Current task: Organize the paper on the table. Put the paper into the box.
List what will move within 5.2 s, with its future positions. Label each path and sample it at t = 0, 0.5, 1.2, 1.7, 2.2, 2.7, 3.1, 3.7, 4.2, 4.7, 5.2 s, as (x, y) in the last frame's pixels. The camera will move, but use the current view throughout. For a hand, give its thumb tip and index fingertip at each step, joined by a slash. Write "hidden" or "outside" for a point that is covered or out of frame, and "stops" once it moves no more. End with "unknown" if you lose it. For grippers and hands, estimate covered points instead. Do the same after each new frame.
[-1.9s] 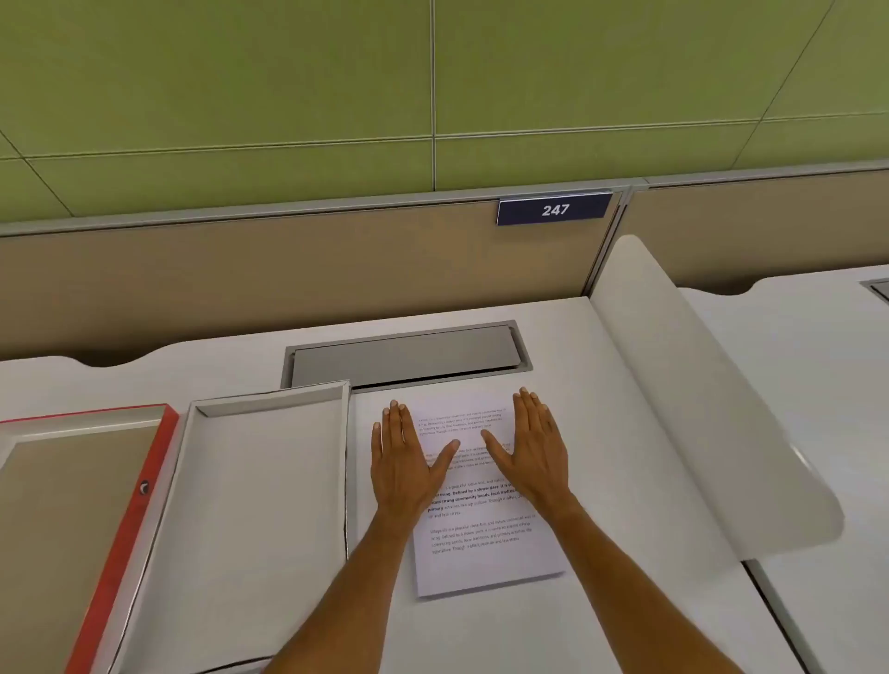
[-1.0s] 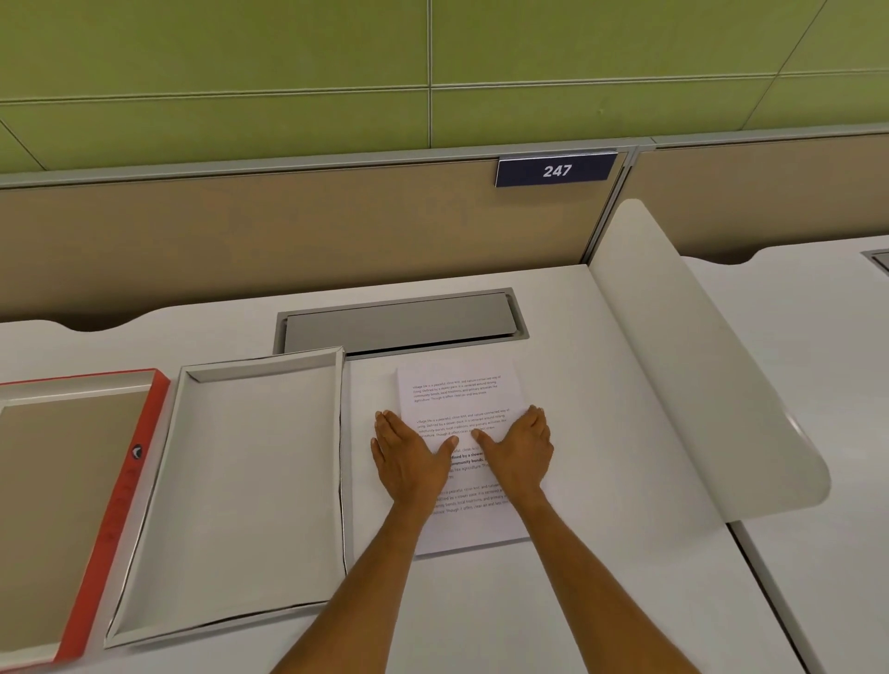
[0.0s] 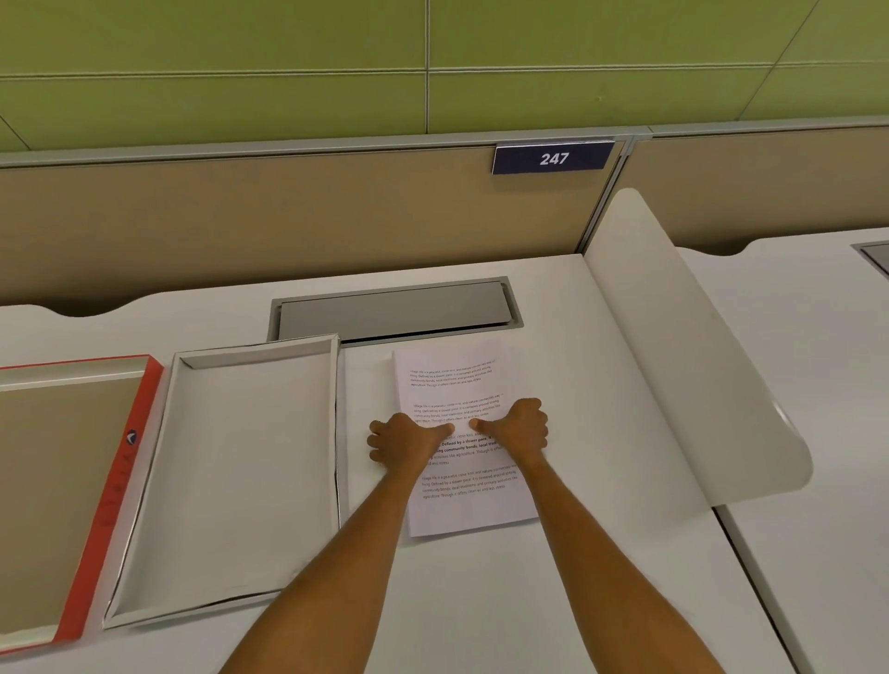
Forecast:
stack of printed white paper: (461, 432) (462, 433) (476, 373) (489, 393) (486, 397) (478, 386) (464, 423) (355, 440) (248, 460) (239, 457) (246, 454)
left hand: (450, 423)/(413, 426) (450, 435)/(422, 430) (459, 401)/(414, 387) (460, 415)/(422, 392) (455, 423)/(409, 386) (449, 405)/(418, 386) (435, 410)/(407, 408) (331, 430)/(309, 430) (221, 453)/(199, 451) (214, 451)/(196, 447) (223, 449)/(205, 445)
right hand: (470, 420)/(519, 411) (470, 432)/(506, 423) (496, 388)/(537, 363) (499, 412)/(538, 380) (503, 418)/(547, 375) (494, 401)/(535, 377) (487, 406)/(517, 395) (385, 423)/(419, 412) (276, 440)/(318, 425) (268, 443)/(303, 427) (275, 440)/(308, 423)

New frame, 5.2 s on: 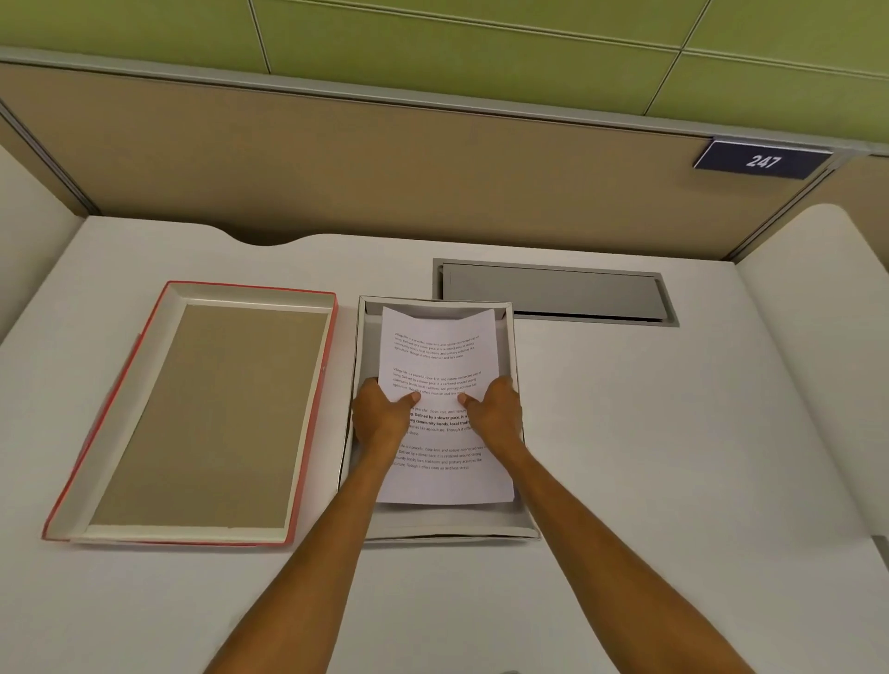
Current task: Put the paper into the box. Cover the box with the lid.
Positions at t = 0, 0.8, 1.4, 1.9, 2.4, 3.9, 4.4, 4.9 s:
left hand: (417, 396)/(394, 388) (415, 403)/(383, 389) (404, 406)/(382, 397) (425, 429)/(408, 421) (452, 493)/(444, 479) (375, 443)/(389, 467) (141, 414)/(98, 407) (119, 441)/(91, 432)
right hand: (462, 396)/(488, 385) (463, 414)/(495, 387) (466, 411)/(492, 396) (465, 346)/(490, 326) (432, 326)/(441, 304) (413, 326)/(431, 301) (307, 403)/(335, 392) (314, 444)/(317, 439)

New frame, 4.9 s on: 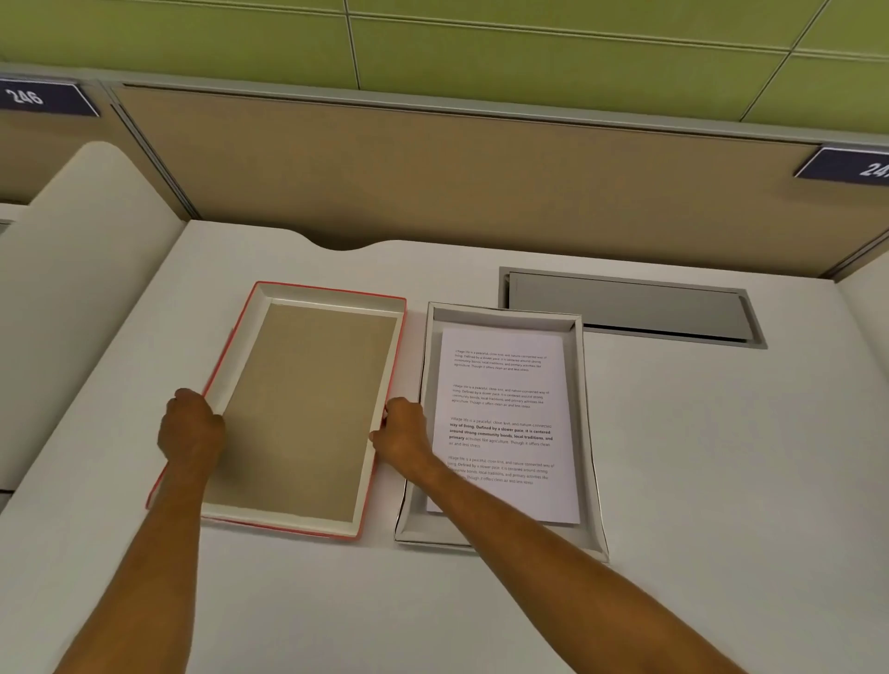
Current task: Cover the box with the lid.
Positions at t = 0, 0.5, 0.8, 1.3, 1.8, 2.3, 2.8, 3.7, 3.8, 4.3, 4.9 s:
red-orange cardboard box lid: (293, 403) (280, 390) (323, 388) (359, 389) (424, 392) (515, 425) (514, 435) stops
left hand: (213, 426)/(191, 416) (192, 378)/(161, 369) (274, 385)/(216, 337) (312, 352)/(292, 337) (361, 378)/(387, 404) (423, 388)/(413, 371) (430, 399)/(411, 376) (439, 390)/(415, 363) (462, 393)/(440, 355) (489, 406)/(463, 365) (486, 411)/(460, 367)
right hand: (383, 444)/(386, 439) (335, 392)/(360, 380) (305, 319)/(314, 339) (339, 328)/(353, 315) (493, 326)/(491, 302) (624, 389)/(625, 364) (606, 417)/(592, 404) (584, 406)/(609, 378) (564, 403)/(595, 365) (532, 412)/(561, 371) (530, 415)/(561, 374)

